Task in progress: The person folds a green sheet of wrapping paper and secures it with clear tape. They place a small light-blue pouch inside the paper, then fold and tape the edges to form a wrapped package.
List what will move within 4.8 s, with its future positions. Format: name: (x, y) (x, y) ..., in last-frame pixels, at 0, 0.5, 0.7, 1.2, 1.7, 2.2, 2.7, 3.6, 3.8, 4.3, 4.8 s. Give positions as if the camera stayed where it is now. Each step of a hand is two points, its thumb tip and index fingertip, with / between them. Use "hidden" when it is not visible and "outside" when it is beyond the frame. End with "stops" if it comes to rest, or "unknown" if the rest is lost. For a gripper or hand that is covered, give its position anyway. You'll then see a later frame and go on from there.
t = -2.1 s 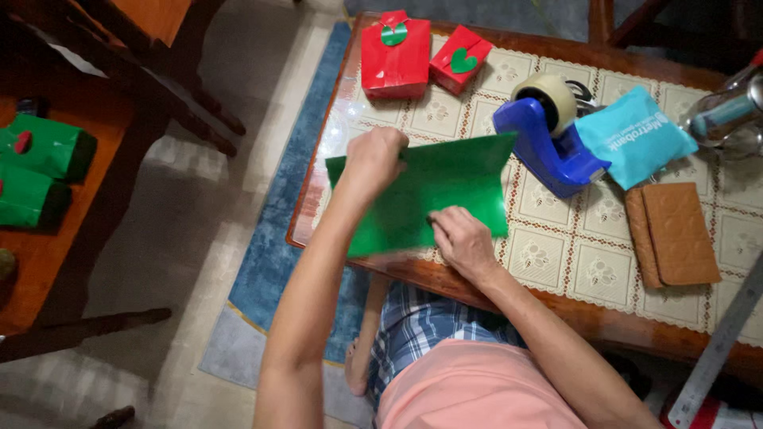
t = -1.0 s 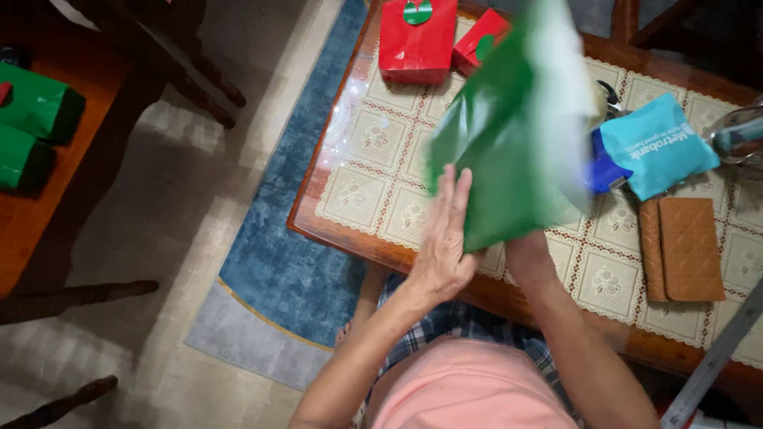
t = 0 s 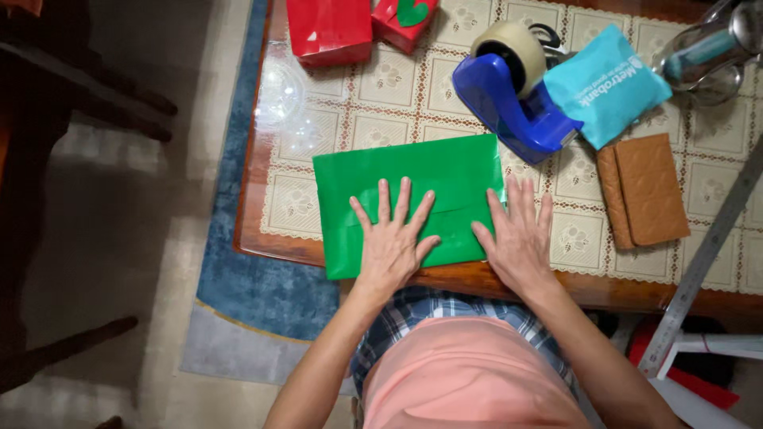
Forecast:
green wrapping paper: (410, 205) (405, 213) (398, 214) (406, 216) (381, 221) (381, 221) (387, 221) (380, 214) (381, 216) (383, 219) (423, 214)
short clear tape piece: hidden hidden hidden hidden hidden hidden hidden (557, 149) (564, 152) (549, 189) (467, 222)
left hand: (439, 240)/(433, 195) (353, 233)/(333, 197) (346, 240)/(322, 203) (456, 257)/(443, 216) (544, 200)/(553, 191) (548, 181)/(554, 172) (458, 188)/(452, 157) (453, 188)/(443, 149) (453, 189)/(443, 150) (456, 189)/(450, 159) (409, 228)/(408, 203)
right hand: (466, 227)/(483, 186) (452, 222)/(473, 177) (449, 230)/(477, 185) (523, 243)/(526, 222) (569, 134)/(563, 125) (545, 141)/(546, 133) (556, 140)/(554, 127) (561, 152)/(572, 134) (562, 159)/(567, 143) (558, 188)/(558, 183) (479, 219)/(475, 212)

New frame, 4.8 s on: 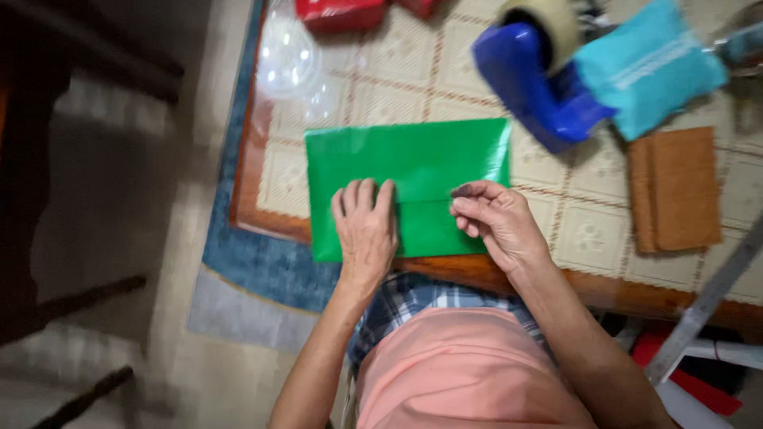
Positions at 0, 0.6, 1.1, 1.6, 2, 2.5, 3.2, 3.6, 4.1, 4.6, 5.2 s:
green wrapping paper: (410, 191) (408, 183) (405, 176) (407, 181) (411, 186) (407, 184) (385, 174) (406, 177) (398, 164) (385, 166) (379, 166)
short clear tape piece: (448, 204) (389, 183) (387, 182) (387, 198) stops
left hand: (389, 207)/(388, 181) (377, 197)/(377, 192) (364, 208)/(368, 188) (385, 219)/(395, 187) (384, 226)/(398, 191) (380, 222)/(387, 184) (357, 211)/(299, 167) (404, 157)/(387, 115) (378, 137)/(335, 93) (358, 156)/(326, 114) (339, 187)/(290, 149)
right hand: (461, 201)/(459, 193) (417, 201)/(432, 169) (409, 196)/(428, 161) (411, 196)/(427, 160) (437, 208)/(424, 181) (399, 240)/(398, 203) (429, 205)/(466, 151) (420, 169)/(432, 122) (420, 145)/(450, 92) (420, 170)/(430, 126) (447, 210)/(471, 167)

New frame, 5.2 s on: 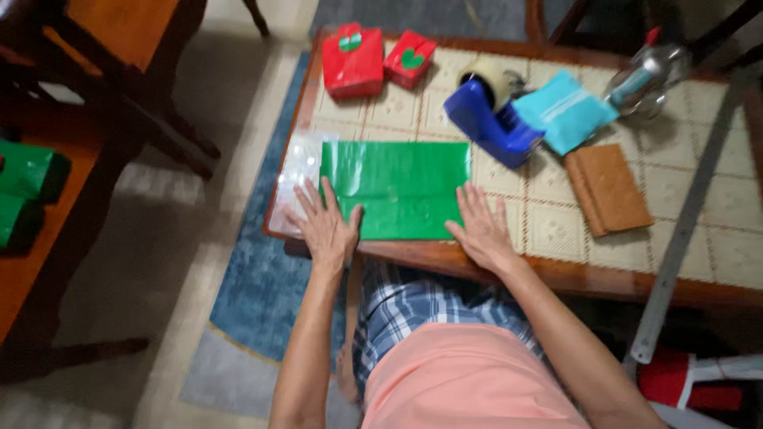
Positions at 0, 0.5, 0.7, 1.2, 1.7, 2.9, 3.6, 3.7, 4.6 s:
green wrapping paper: (396, 191) (396, 191) (396, 191) (396, 191) (396, 191) (398, 193) (392, 170) (388, 169) (385, 161)
long clear tape strip: hidden hidden hidden (505, 110) (536, 153) (550, 168) (529, 157) (531, 156) (541, 162)
left hand: (361, 208)/(323, 179) (521, 189)/(527, 190) (522, 179)/(530, 172) (521, 166)/(525, 154) (512, 160)/(518, 148) (484, 191)/(465, 161) (474, 162)/(464, 153) (461, 169)/(459, 157) (465, 161)/(459, 150)
right hand: (448, 225)/(462, 191) (557, 123)/(551, 122) (531, 120)/(526, 129) (522, 119)/(521, 121) (547, 163)/(541, 155) (572, 189)/(565, 170) (552, 178)/(550, 176) (553, 180)/(552, 182) (571, 189)/(573, 193)

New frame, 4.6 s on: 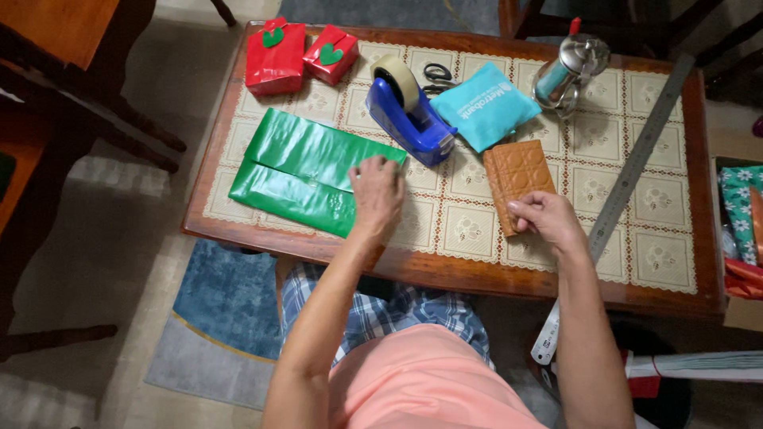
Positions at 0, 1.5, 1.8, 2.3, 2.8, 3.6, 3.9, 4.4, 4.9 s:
green wrapping paper: (317, 175) (320, 167) (320, 167) (320, 167) (320, 167) (321, 160) (324, 163) (323, 158) (320, 157)
long clear tape strip: (483, 176) (484, 188) (420, 161) (296, 154) (307, 155) (317, 170) (319, 174) (317, 171) (315, 169)
left hand: (400, 175)/(395, 164) (456, 145)/(451, 151) (372, 112)/(377, 108) (240, 119)/(242, 119) (252, 127)/(253, 123) (268, 150)/(260, 151) stops
right hand: (512, 206)/(515, 210) (508, 217)/(509, 217) (455, 204)/(459, 179) (346, 176)/(348, 165) (355, 171)/(364, 158) (361, 181)/(370, 162) (362, 183)/(372, 161) stops

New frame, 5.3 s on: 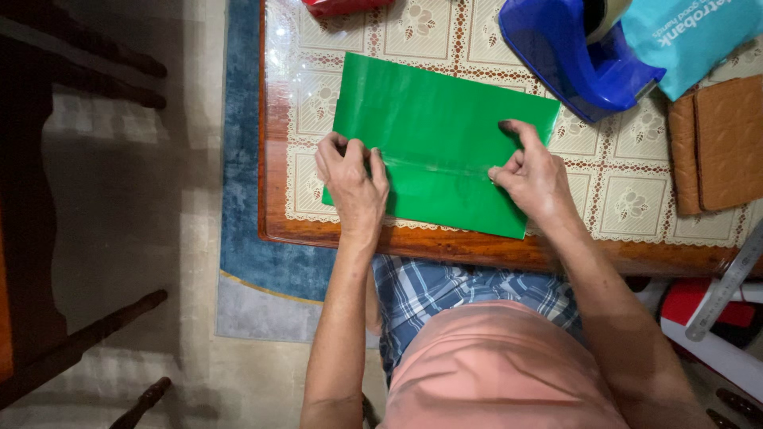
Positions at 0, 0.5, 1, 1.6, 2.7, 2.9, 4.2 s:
green wrapping paper: (439, 145) (442, 147) (446, 166) (449, 156) (463, 176) (458, 179) (446, 135)
left hand: (376, 152)/(363, 152) (350, 156)/(342, 144) (442, 211)/(421, 167) (455, 212)/(380, 160) (487, 200)/(430, 155) (519, 210)/(494, 165) (609, 112)/(622, 89)
right hand: (494, 174)/(509, 125) (501, 180)/(523, 111) (424, 223)/(433, 167) (514, 222)/(548, 166) (584, 246)/(583, 227) (664, 173)/(663, 163) (660, 116)/(664, 74)

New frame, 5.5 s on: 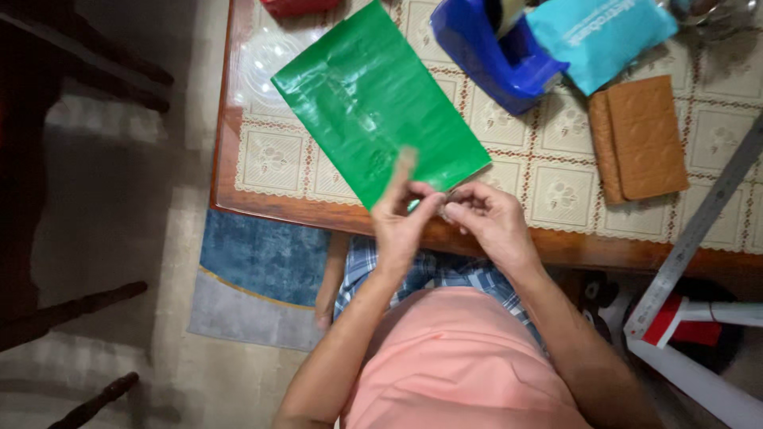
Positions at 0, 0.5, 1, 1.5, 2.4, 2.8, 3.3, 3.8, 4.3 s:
green wrapping paper: (381, 110) (364, 111) (369, 115) (369, 111) (368, 108) (367, 89) (380, 174) (321, 178) (335, 135)
short clear tape piece: (444, 203) (414, 169) (413, 180) (409, 175) (400, 171) hidden hidden hidden hidden
left hand: (443, 197)/(427, 160) (401, 145)/(392, 140) (400, 166)/(391, 161) (399, 161)/(389, 155) (394, 182)/(398, 143) (403, 195)/(405, 141) (401, 148)/(363, 106) (399, 139)/(384, 99) (428, 217)/(437, 184)
right hand: (452, 207)/(451, 199) (425, 172)/(438, 140) (421, 191)/(431, 162) (417, 185)/(428, 154) (427, 192)/(407, 175) (465, 179)/(457, 173) (426, 130)/(419, 111) (516, 118)/(512, 121) (527, 63)/(528, 66)

